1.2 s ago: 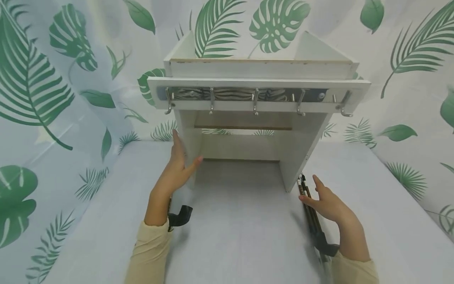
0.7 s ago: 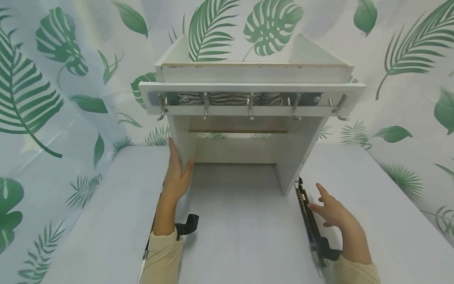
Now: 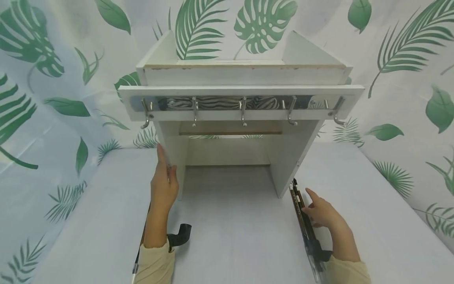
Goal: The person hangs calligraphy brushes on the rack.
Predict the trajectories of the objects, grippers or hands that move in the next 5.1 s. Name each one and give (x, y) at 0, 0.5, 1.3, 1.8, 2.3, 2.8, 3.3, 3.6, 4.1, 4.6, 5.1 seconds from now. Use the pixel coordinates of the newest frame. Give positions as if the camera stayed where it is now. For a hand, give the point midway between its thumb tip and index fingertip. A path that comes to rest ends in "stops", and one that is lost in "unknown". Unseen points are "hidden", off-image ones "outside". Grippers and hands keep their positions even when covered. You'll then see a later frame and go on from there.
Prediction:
reddish-brown calligraphy brush: (304, 215) (306, 215) (306, 214) (316, 207) (339, 194) (340, 196) (335, 199) (334, 200) (330, 198) stops
right hand: (312, 199) (313, 202) (313, 202) (322, 188) (348, 176) (352, 181) (346, 187) (345, 186) (339, 184) stops

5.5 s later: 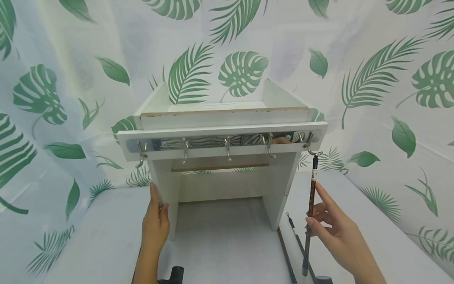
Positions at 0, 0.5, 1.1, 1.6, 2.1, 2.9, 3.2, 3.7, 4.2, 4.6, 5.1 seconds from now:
reddish-brown calligraphy brush: (310, 216) (314, 216) (314, 213) (316, 213) (316, 211) (316, 211) (316, 211) (312, 209) (305, 202) (304, 199) (302, 197)
right hand: (318, 202) (321, 203) (322, 199) (323, 198) (322, 198) (322, 198) (321, 198) (316, 196) (307, 195) (303, 197) (302, 200)

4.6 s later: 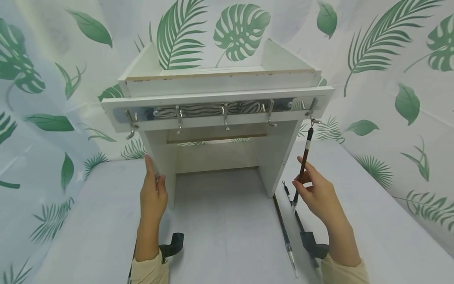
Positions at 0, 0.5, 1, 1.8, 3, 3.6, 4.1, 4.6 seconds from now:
reddish-brown calligraphy brush: (302, 172) (301, 170) (295, 163) stops
thick brown calligraphy brush: (282, 226) (282, 226) (282, 226) (282, 226) (285, 223) (289, 219) (293, 210) (298, 189)
right hand: (302, 170) (301, 173) (297, 178) (285, 207) (289, 208) (292, 202) (295, 192) (306, 175)

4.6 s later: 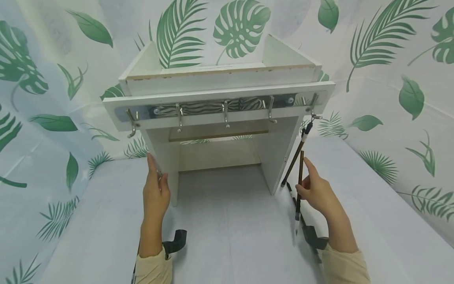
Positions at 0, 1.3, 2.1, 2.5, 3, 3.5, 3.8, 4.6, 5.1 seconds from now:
thick brown calligraphy brush: (299, 185) (315, 158) (291, 166) (282, 167) (277, 170) stops
right hand: (308, 172) (320, 162) (295, 167) (287, 171) (282, 173) (284, 176) (284, 175) stops

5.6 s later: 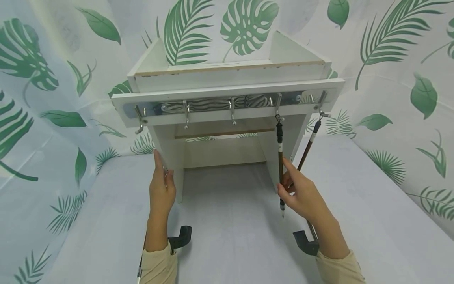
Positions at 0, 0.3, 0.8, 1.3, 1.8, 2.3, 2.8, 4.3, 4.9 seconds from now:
thick brown calligraphy brush: (281, 170) (277, 170) (275, 169) (275, 168) (261, 157) (273, 164) (262, 159) stops
thin dark calligraphy brush: (311, 226) (311, 226) (311, 226) (311, 226) (311, 226) (311, 226) (311, 226) (305, 215) (314, 198)
right hand: (287, 172) (282, 173) (278, 174) (281, 177) (278, 183) (278, 185) (279, 185) (308, 202) (318, 179)

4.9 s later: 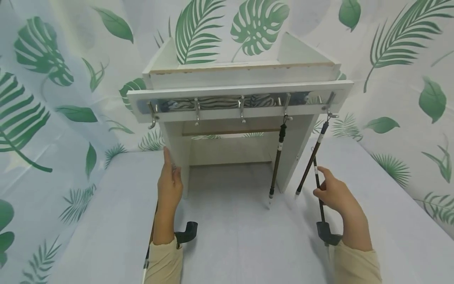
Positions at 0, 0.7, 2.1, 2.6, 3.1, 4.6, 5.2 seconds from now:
thin dark calligraphy brush: (320, 197) (332, 173) (254, 182) (253, 182) (252, 182) (247, 180) (244, 176)
right hand: (323, 179) (345, 150) (261, 172) (260, 172) (258, 172) (254, 171) (251, 170)

